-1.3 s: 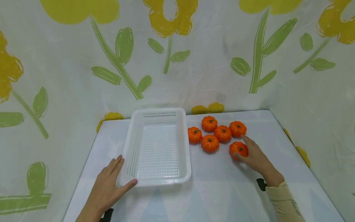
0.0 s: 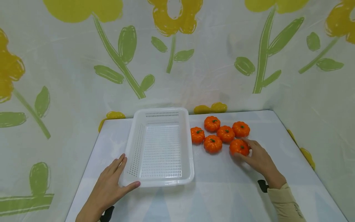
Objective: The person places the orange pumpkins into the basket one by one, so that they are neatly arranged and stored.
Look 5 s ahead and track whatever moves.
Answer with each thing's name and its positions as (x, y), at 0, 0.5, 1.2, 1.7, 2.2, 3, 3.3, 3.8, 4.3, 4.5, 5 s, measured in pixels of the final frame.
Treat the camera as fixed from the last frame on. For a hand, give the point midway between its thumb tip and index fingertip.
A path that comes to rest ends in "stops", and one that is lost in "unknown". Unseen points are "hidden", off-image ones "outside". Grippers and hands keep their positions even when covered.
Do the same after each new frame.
small orange pumpkin: (239, 148) (225, 140) (196, 133) (162, 130) (150, 124) (145, 128) (147, 131) (148, 132) stops
right hand: (238, 147) (224, 139) (194, 133) (160, 129) (148, 121) (144, 128) (145, 130) (146, 131) (146, 130) (144, 128) (141, 123)

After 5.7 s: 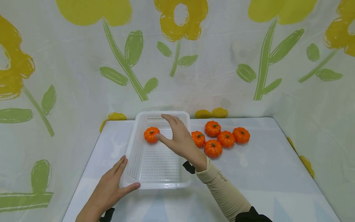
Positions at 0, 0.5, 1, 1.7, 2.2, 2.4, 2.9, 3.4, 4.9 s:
small orange pumpkin: (213, 148) (213, 148) (213, 148) (213, 148) (211, 147) (212, 147) (213, 148) (213, 148) (198, 135)
right hand: (158, 126) (182, 134) (199, 136) (209, 143) (210, 146) (211, 148) (212, 150) (212, 149) (197, 138)

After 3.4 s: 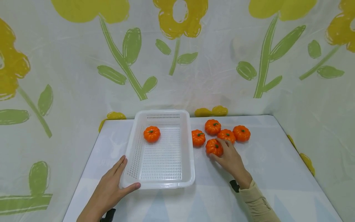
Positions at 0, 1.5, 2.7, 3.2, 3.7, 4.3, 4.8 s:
small orange pumpkin: (214, 147) (199, 135) (177, 130) (174, 130) stops
right hand: (213, 148) (197, 137) (174, 131) (172, 131) stops

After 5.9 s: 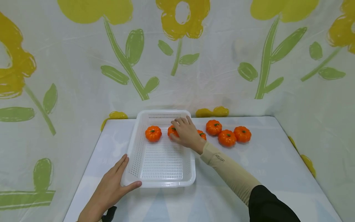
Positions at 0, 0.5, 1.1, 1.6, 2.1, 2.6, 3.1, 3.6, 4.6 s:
small orange pumpkin: (242, 134) (242, 134) (242, 134) (242, 134) (242, 134) (242, 134) (243, 132) (232, 125) (188, 123)
right hand: (170, 128) (184, 121) (213, 124) (237, 128) (243, 134) (243, 134) (244, 133) (232, 127) (187, 125)

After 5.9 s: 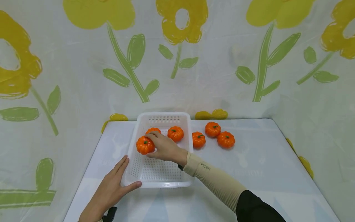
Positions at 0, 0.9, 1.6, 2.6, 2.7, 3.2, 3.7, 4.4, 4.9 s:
small orange pumpkin: (145, 145) (147, 151) (149, 153) stops
right hand: (144, 146) (145, 152) (148, 155) (153, 139) (158, 135) (181, 129) (209, 126) (226, 135) (227, 139)

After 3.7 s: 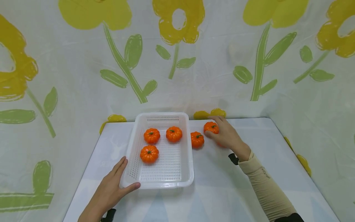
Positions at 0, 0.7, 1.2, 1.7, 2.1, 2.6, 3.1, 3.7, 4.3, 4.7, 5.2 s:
small orange pumpkin: (224, 139) (224, 139) (224, 139) (226, 138) (228, 131) (223, 128) (210, 127) (196, 129) (183, 135) (176, 141) (174, 147)
right hand: (207, 126) (225, 135) (225, 139) (227, 138) (229, 132) (224, 129) (211, 129) (197, 130) (181, 136) (175, 142) (173, 148)

